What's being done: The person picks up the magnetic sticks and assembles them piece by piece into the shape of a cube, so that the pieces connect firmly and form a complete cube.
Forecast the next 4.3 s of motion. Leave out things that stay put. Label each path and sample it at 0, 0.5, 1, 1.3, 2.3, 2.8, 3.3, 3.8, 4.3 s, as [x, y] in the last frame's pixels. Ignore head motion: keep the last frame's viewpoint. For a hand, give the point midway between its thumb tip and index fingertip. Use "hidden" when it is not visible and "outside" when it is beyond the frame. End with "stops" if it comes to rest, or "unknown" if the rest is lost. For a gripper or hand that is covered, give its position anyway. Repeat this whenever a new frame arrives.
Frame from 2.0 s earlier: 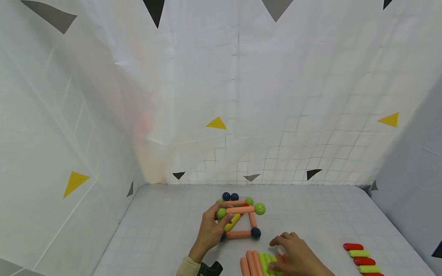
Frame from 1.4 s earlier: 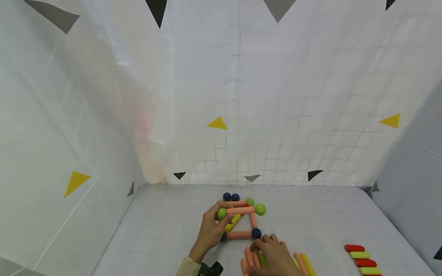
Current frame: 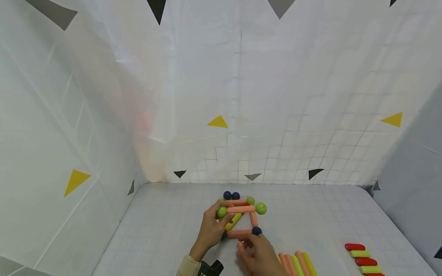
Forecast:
long pink magnetic stick: [244, 255] [256, 224] [258, 223] stops
short red magnetic stick: [355, 247] [355, 247] [355, 247] [355, 247] [355, 247] [355, 247] [336, 234] [316, 220] [279, 224]
left hand: [240, 210] [240, 210] [240, 210] [239, 209] [231, 209] stops
right hand: [241, 244] [258, 221] [261, 217] [260, 217] [301, 218] [347, 239] unknown

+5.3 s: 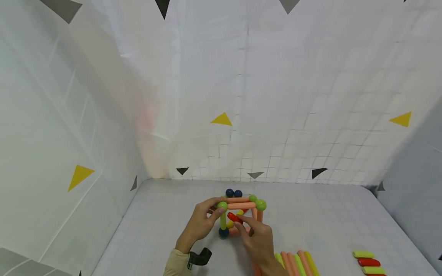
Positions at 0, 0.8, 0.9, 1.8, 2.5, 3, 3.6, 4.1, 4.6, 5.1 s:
long pink magnetic stick: [256, 268] [256, 268] [256, 268] [254, 259] [247, 251] [248, 232] [247, 228] [245, 226] [247, 224] [249, 226]
right hand: [240, 220] [242, 221] [246, 225] [257, 262] [253, 254] [251, 232] [249, 230] [246, 224] [246, 222] [261, 212]

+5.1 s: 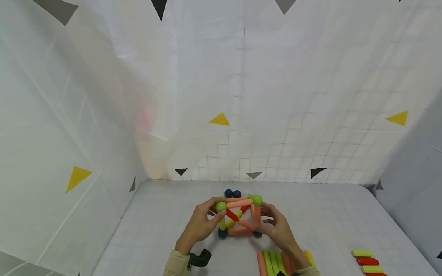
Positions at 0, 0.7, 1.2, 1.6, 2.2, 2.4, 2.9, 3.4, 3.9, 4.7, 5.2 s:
long pink magnetic stick: [247, 225] [247, 227] [247, 226] [247, 225] [246, 224] [246, 224] [245, 224] [245, 225] [243, 225] [243, 237] [240, 228]
left hand: [231, 206] [238, 213] [239, 211] [238, 210] [236, 209] [236, 209] [235, 209] [234, 207] [234, 207] [232, 206] [230, 206]
right hand: [260, 212] [257, 226] [257, 229] [256, 227] [255, 228] [254, 226] [258, 224] [245, 226] [246, 229] [247, 236] [251, 235]

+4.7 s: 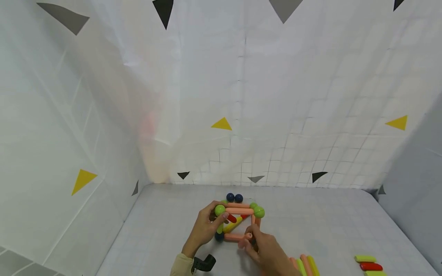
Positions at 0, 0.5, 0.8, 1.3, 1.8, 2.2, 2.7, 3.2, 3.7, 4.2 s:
long pink magnetic stick: [245, 240] [242, 231] stops
right hand: [249, 240] [253, 238] [249, 229] [248, 233] [244, 231] [243, 231] [242, 228] [245, 227] [256, 223] [253, 234]

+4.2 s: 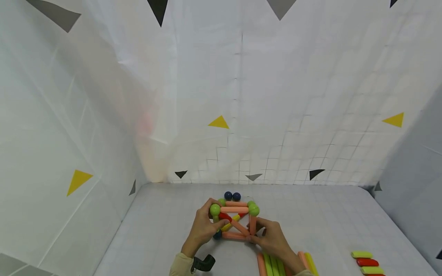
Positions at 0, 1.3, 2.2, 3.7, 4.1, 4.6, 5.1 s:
magnetic stick and ball frame: [235, 221] [244, 220] [249, 216] stops
long pink magnetic stick: [253, 225] [261, 232] [240, 231] [238, 235] [239, 234] [234, 233] [233, 231]
short red magnetic stick: [226, 218] [234, 215] [232, 202] hidden hidden hidden hidden
long pink magnetic stick: [240, 228] [247, 230] [235, 220] hidden hidden hidden hidden
left hand: [231, 215] [232, 225] [232, 214] [249, 222] [249, 222] [244, 219] [242, 218]
right hand: [251, 233] [260, 242] [242, 235] [252, 251] [249, 268] [253, 260] [255, 266]

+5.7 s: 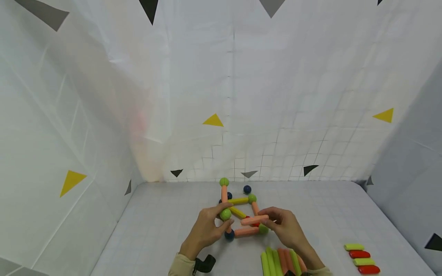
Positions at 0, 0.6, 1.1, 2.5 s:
long pink magnetic stick: [255, 220] [246, 213] stops
right hand: [263, 217] [255, 209] [256, 209] [233, 193]

